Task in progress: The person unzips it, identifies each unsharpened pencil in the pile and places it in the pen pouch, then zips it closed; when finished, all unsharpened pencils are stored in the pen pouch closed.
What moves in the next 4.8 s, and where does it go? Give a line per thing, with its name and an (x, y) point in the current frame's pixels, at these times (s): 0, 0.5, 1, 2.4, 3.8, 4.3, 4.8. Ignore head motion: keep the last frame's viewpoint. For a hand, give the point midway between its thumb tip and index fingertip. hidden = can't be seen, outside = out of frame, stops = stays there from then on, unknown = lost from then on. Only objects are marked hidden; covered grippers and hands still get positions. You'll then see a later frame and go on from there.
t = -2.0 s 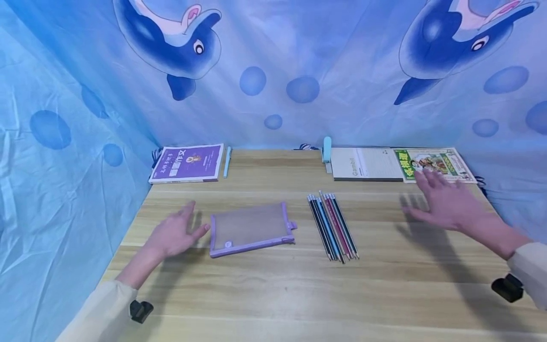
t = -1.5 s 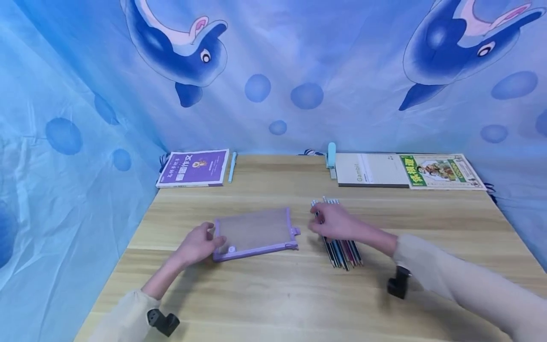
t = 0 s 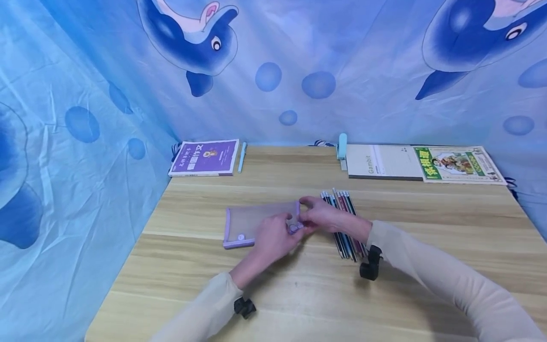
purple mesh pen pouch: (262, 224) (262, 223) (262, 222) (270, 216) (267, 223) (264, 232) (264, 232)
left hand: (295, 229) (298, 228) (290, 232) (221, 239) (263, 237) (261, 227) (263, 225)
right hand: (295, 211) (295, 211) (295, 210) (303, 212) (310, 208) (331, 217) (329, 218)

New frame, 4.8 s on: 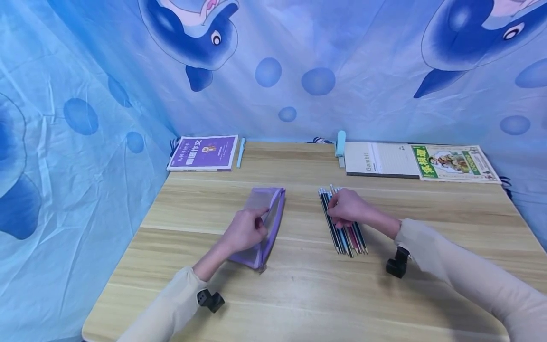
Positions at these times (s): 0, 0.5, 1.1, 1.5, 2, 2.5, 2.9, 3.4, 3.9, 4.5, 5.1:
purple mesh pen pouch: (261, 227) (262, 228) (262, 226) (263, 223) (263, 222) (264, 220) (264, 218) (267, 213) (270, 214) (274, 217) (273, 218)
dark unsharpened pencil: hidden hidden (327, 221) (325, 213) (287, 205) (277, 211) (275, 209) (269, 202) hidden hidden hidden
left hand: (260, 220) (262, 221) (263, 218) (264, 214) (263, 211) (265, 210) (263, 207) (255, 202) (258, 202) (267, 206) (267, 207)
right hand: (326, 214) (322, 214) (323, 216) (317, 206) (285, 196) (274, 207) (272, 208) (288, 196) (322, 203) (327, 217) (322, 212)

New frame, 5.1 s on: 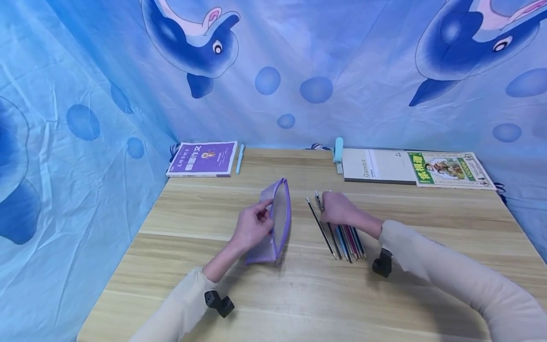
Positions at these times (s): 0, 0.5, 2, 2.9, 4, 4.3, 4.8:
dark unsharpened pencil: (328, 225) (299, 204) hidden hidden hidden hidden hidden
dark blue unsharpened pencil: hidden hidden (341, 234) (341, 234) (338, 231) (336, 231) (321, 214)
right hand: (320, 216) (298, 194) (310, 207) (333, 221) (329, 219) (327, 219) (315, 199)

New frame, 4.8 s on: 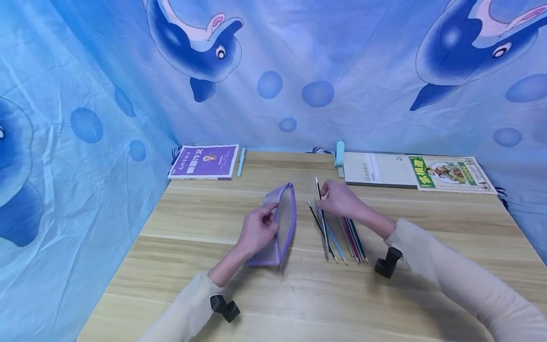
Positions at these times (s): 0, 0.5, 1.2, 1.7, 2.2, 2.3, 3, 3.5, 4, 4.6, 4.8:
dark blue unsharpened pencil: (322, 217) (293, 209) (285, 215) hidden hidden hidden hidden hidden hidden hidden hidden
pale yellow unsharpened pencil: hidden hidden hidden hidden (342, 226) (342, 226) (338, 226) (336, 225) (307, 211) (294, 213) (292, 215)
right hand: (317, 202) (294, 195) (284, 210) (294, 203) (334, 218) (335, 219) (334, 222) (329, 219) (307, 201) (293, 207) (290, 211)

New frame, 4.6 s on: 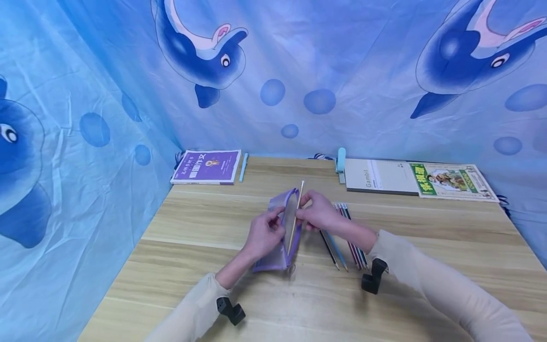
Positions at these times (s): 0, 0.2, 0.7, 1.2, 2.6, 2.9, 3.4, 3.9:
pale yellow unsharpened pencil: (296, 218) (293, 219) (289, 226) hidden hidden hidden hidden hidden
red unsharpened pencil: hidden hidden hidden hidden (349, 237) (348, 236) (343, 229) (316, 219)
right hand: (294, 211) (291, 216) (288, 221) (320, 214) (343, 230) (343, 233) (337, 226) (315, 210)

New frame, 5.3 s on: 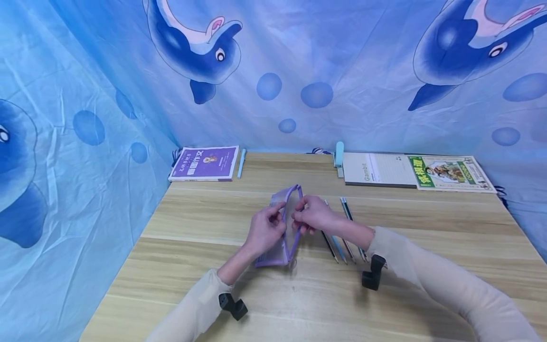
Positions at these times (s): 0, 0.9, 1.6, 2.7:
purple mesh pen pouch: (282, 228) (276, 234) (262, 214) (263, 212)
left hand: (279, 215) (272, 225) (222, 230) (225, 228)
right hand: (292, 215) (298, 205) (293, 194) (209, 221)

